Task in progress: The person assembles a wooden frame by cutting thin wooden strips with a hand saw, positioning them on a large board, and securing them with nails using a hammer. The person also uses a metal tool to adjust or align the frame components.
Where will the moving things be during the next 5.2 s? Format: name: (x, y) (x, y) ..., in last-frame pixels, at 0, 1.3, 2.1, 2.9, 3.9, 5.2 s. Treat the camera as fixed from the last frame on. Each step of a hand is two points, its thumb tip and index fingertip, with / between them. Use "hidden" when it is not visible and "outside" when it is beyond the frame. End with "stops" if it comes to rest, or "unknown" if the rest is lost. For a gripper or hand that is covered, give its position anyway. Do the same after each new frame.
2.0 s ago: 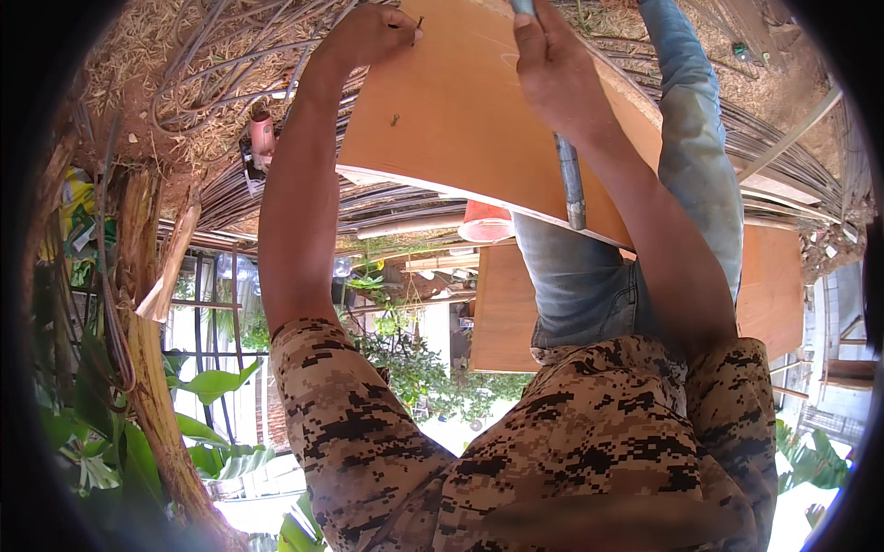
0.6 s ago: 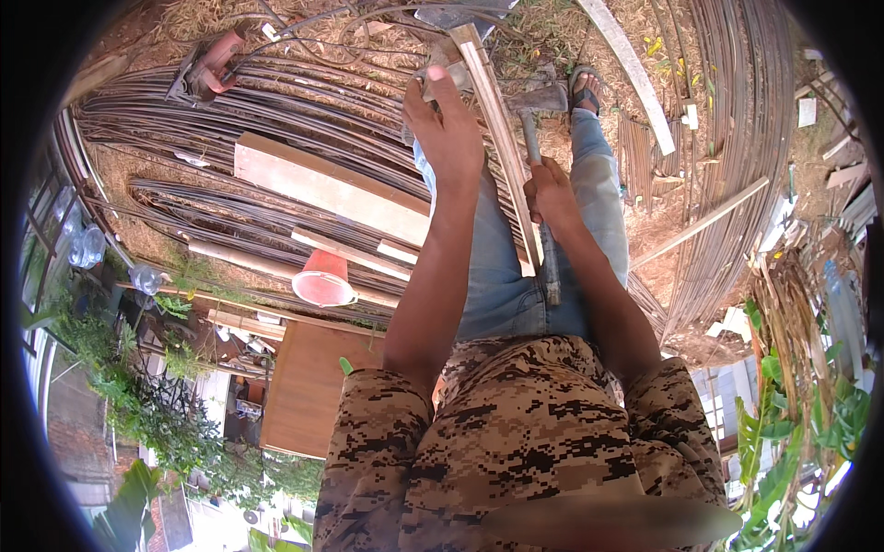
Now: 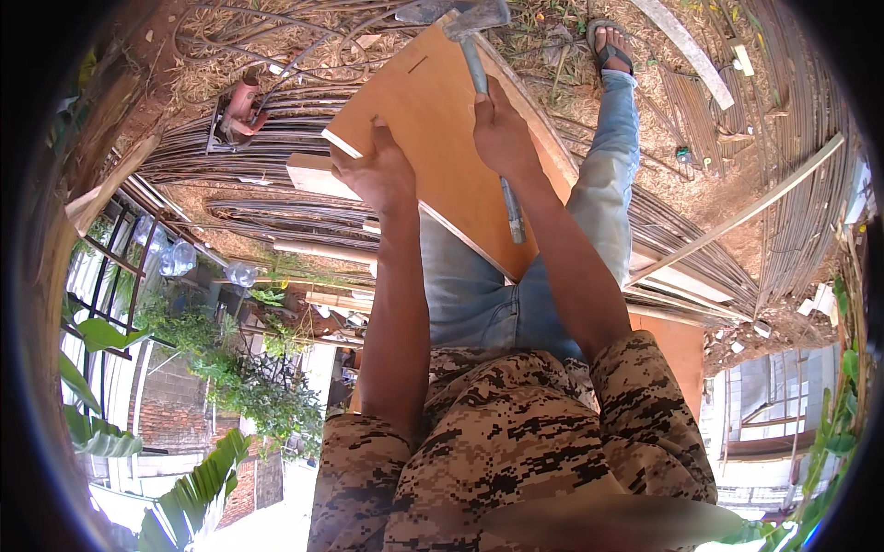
plywood board with wooden edge strip: (442, 145) (485, 138) (426, 103) (550, 247) (561, 257) (654, 182)
metal-handled hatchet hammer: (481, 86) (566, 113) hidden (488, 136) (558, 316) (556, 222)
left hand: (382, 121)/(361, 124) (412, 104)/(358, 117) (417, 110)/(358, 120) (413, 109)/(364, 114) (397, 140)/(394, 111) outside
right hand: (480, 99)/(480, 85) (539, 134)/(550, 149) (511, 203)/(524, 186) (463, 202)/(481, 156) (560, 299)/(558, 293) (584, 206)/(570, 197)

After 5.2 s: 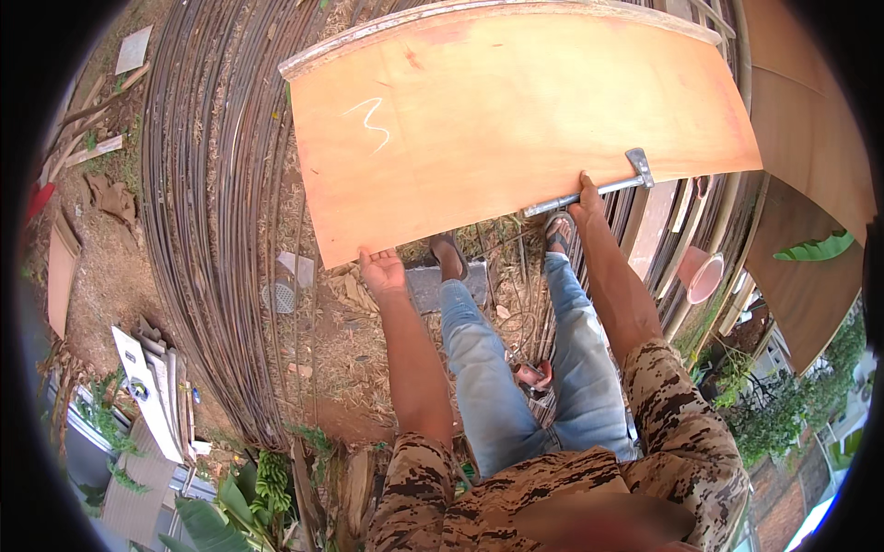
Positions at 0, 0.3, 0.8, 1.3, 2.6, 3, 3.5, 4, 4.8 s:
plywood board with wooden edge strip: (518, 124) (504, 131) (496, 114) (537, 104) (455, 105) (444, 129) (447, 141) (459, 136) (474, 113)
metal-handled hatchet hammer: (608, 186) (576, 178) (553, 172) (553, 172) (553, 172) (562, 174) (575, 163) (617, 147) (520, 182)
hand saw with orange handle: (702, 185) (702, 185) (702, 185) (698, 170) (277, 57) hidden hidden hidden hidden
left hand: (358, 247)/(362, 237) (359, 228)/(371, 228) (334, 222)/(348, 230) (334, 227)/(357, 237) (392, 207)/(393, 216) (370, 222)/(373, 238) (338, 183)/(351, 183) (354, 172)/(360, 171) (352, 137)/(352, 136)
right hand: (582, 169)/(581, 172) (556, 173)/(550, 182) (666, 195)/(668, 201) (683, 171)/(694, 172) (393, 71)/(370, 47) (562, 143)/(593, 141) (568, 160)/(583, 158) (611, 132)/(616, 131) (528, 180)/(530, 198)

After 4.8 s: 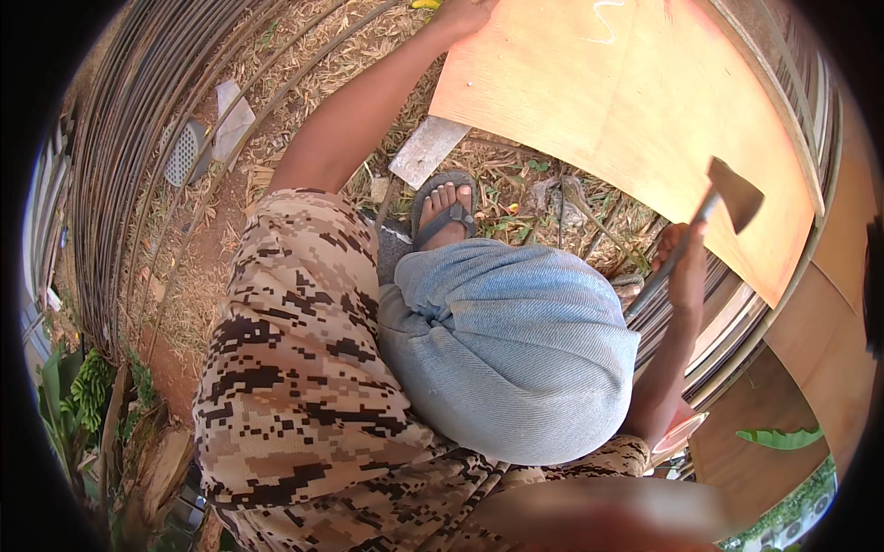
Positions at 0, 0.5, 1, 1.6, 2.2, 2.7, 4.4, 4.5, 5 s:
plywood board with wooden edge strip: (649, 103) (627, 95) (651, 84) (657, 100) (660, 117) (675, 97) (672, 132) stops
metal-handled hatchet hammer: (702, 221) (620, 117) (657, 162) (526, 108) (583, 88) (604, 136) (570, 79) (599, 75) (679, 66)
left hand: outside outside/(475, 6) outside/(480, 9) outside/(480, 6) outside/(479, 11) (475, 9)/(483, 21) (445, 38)/(443, 51) (445, 38)/(443, 51) (438, 34)/(440, 49)
right hand: (698, 227)/(677, 252) (549, 161)/(549, 158) (579, 160)/(559, 158) (517, 131)/(521, 160) (524, 136)/(525, 150) (586, 167)/(570, 182) (554, 125)/(554, 151) (574, 126)/(568, 150) (612, 124)/(592, 141)

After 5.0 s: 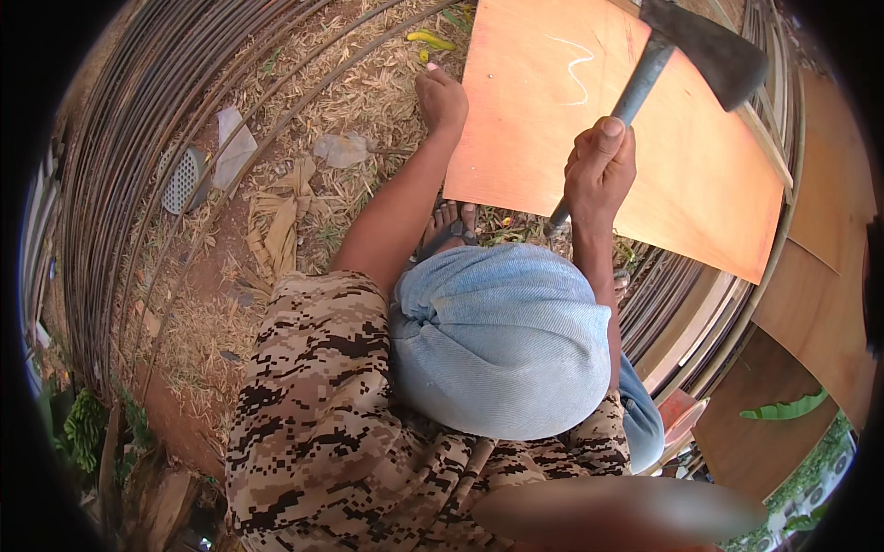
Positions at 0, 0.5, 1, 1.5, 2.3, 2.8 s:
plywood board with wooden edge strip: (635, 138) (635, 138) (635, 138) (635, 138) (716, 64) (724, 52)
metal-handled hatchet hammer: (646, 80) (599, 85) (546, 96) (670, 331) hidden hidden
left hand: (432, 64)/(432, 77) (430, 64)/(427, 78) (443, 66)/(431, 75) (463, 193)/(501, 155) outside unknown
right hand: (597, 133)/(579, 149) (545, 123)/(549, 144) (561, 131)/(569, 153) (655, 333)/(647, 350) (589, 322)/(586, 334) (659, 312)/(660, 312)

